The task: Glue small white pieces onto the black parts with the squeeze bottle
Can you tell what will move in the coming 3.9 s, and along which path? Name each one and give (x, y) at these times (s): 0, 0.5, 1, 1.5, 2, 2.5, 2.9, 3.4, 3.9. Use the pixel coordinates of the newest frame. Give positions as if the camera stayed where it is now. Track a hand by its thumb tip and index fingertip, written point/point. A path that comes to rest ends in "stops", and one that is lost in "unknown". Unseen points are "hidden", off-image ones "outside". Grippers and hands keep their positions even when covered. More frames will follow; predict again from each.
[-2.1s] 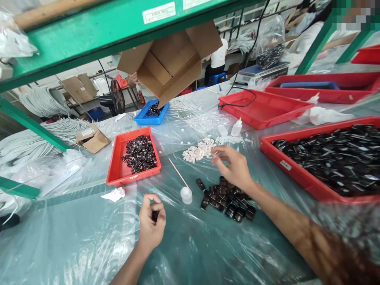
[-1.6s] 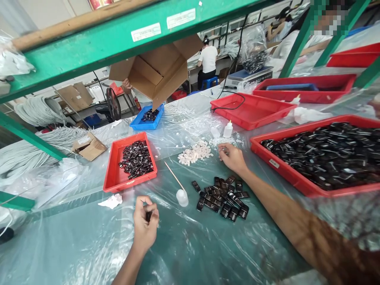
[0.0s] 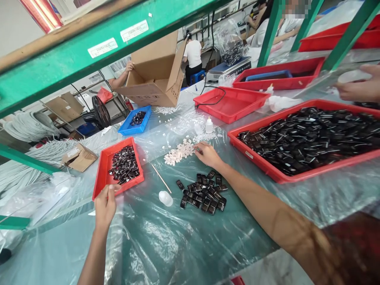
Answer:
translucent squeeze bottle: (166, 198) (166, 198) (166, 198) (166, 198) (166, 198) (166, 198) (167, 200) (164, 207) (162, 208)
left hand: (112, 185)/(120, 189) (134, 199)/(138, 208) (141, 204)/(144, 212) (142, 205)/(144, 213) (145, 216)/(140, 205) (151, 222)/(153, 208) (152, 217)/(156, 211) (149, 217)/(150, 209) (149, 217)/(152, 210)
right hand: (195, 151)/(192, 149) (191, 157)/(192, 155) (192, 158)/(193, 157) (182, 175)/(183, 175) (165, 196)/(168, 191) (165, 196)/(162, 198) (167, 208)/(164, 198) (168, 212)/(156, 204) (166, 215)/(152, 208)

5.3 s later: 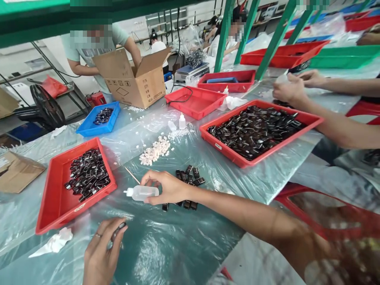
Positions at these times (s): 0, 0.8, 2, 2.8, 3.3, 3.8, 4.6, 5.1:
translucent squeeze bottle: (143, 193) (144, 210) (143, 209) (142, 221) (142, 232) (142, 231) (149, 185) (150, 186)
small black plastic part: (121, 227) (116, 230) (120, 234) (116, 235) (120, 236) (121, 236) (124, 235) (125, 232)
left hand: (119, 228)/(126, 220) (114, 229)/(121, 221) (124, 233)/(126, 225) (117, 238)/(122, 233) (118, 239)/(124, 233) (118, 239)/(125, 232) (120, 237)/(126, 229) (124, 236)/(129, 228)
right hand: (145, 205)/(143, 189) (147, 216)/(140, 209) (143, 215)/(138, 208) (143, 227)/(133, 221) (146, 234)/(131, 236) (145, 234)/(134, 232) (148, 193)/(146, 181) (168, 155)/(165, 153)

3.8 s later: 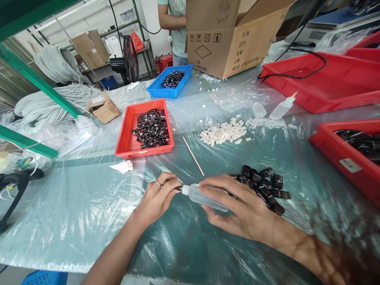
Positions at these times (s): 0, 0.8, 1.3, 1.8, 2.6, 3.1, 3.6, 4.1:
translucent squeeze bottle: (205, 196) (211, 158) stops
small black plastic part: (178, 188) (176, 187) (177, 186) (180, 187) (185, 193) (186, 195) (181, 186) hidden
left hand: (176, 188)/(181, 186) (172, 187)/(179, 184) (176, 188)/(181, 184) (181, 188)/(188, 185) (189, 195)/(194, 192) (192, 199)/(193, 199) (186, 186)/(184, 182) unknown
right hand: (207, 200)/(199, 192) (208, 165)/(209, 153) (242, 137)/(237, 134) unknown

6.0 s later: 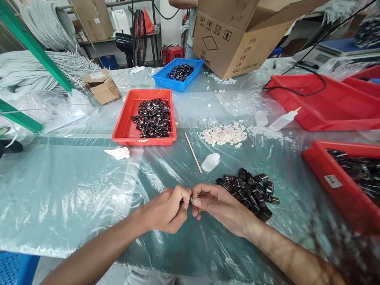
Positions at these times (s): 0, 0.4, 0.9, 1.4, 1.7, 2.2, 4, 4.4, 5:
translucent squeeze bottle: (211, 162) (211, 162) (211, 162) (211, 162) (211, 162) (211, 162) (219, 158) (218, 167) (213, 175)
small black plastic part: (190, 200) (190, 203) (163, 188) hidden hidden hidden hidden hidden hidden
small black plastic part: hidden hidden hidden hidden hidden (249, 167) hidden (180, 169) (177, 171)
left hand: (182, 205)/(185, 209) (180, 209)/(183, 216) (173, 190)/(163, 184) unknown
right hand: (192, 204)/(195, 205) (191, 209)/(193, 206) (210, 187)/(203, 181) (259, 127)/(253, 133) (253, 137)/(246, 133) (245, 170)/(246, 169) (218, 169)/(221, 154) (214, 178)/(211, 160) (208, 185)/(206, 168)

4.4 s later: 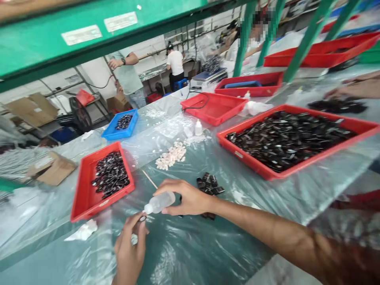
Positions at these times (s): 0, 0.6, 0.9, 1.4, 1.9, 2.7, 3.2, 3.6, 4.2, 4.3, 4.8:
translucent squeeze bottle: (160, 203) (160, 211) (158, 217) (156, 220) (159, 221) (159, 213) (158, 226) (157, 227) (160, 213) (162, 198) (160, 204)
small black plastic part: (142, 219) (138, 223) (138, 225) (140, 225) (143, 224) (141, 224) (143, 228) stops
left hand: (140, 224)/(143, 216) (135, 229)/(140, 220) (135, 230)/(140, 220) (137, 230)/(142, 222) (140, 228)/(144, 220) (143, 225)/(143, 220) (144, 227)/(144, 226) (144, 228)/(146, 230) (141, 227)/(143, 227) (141, 227)/(141, 227) (144, 229)/(140, 231)
right hand: (161, 214)/(153, 200) (159, 224)/(153, 209) (158, 229)/(150, 216) (160, 228)/(149, 219) (165, 226)/(153, 222) (162, 219)/(155, 209) (168, 229)/(150, 228) (164, 230)/(150, 226) (163, 217)/(156, 207) (162, 203)/(159, 191) (165, 206)/(159, 198)

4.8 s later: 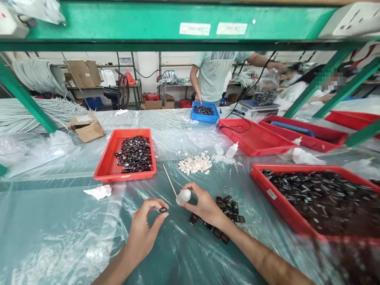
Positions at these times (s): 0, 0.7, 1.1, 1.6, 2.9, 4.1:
translucent squeeze bottle: (183, 197) (192, 185) stops
thin wooden stick: (170, 182) (170, 182) (166, 180) (174, 191) (178, 213) (172, 219)
small black plastic part: (163, 210) (160, 209) (155, 207) (142, 197) (153, 204) (146, 196)
left hand: (163, 212)/(161, 211) (160, 209)/(160, 210) (155, 208)/(157, 207) (143, 198)/(143, 199) (153, 205)/(156, 208) (148, 198)/(148, 197)
right hand: (184, 201)/(183, 192) (193, 190)/(187, 179) (178, 198)/(165, 204) (185, 206)/(175, 207) (209, 227)/(200, 234) (189, 237)/(165, 244)

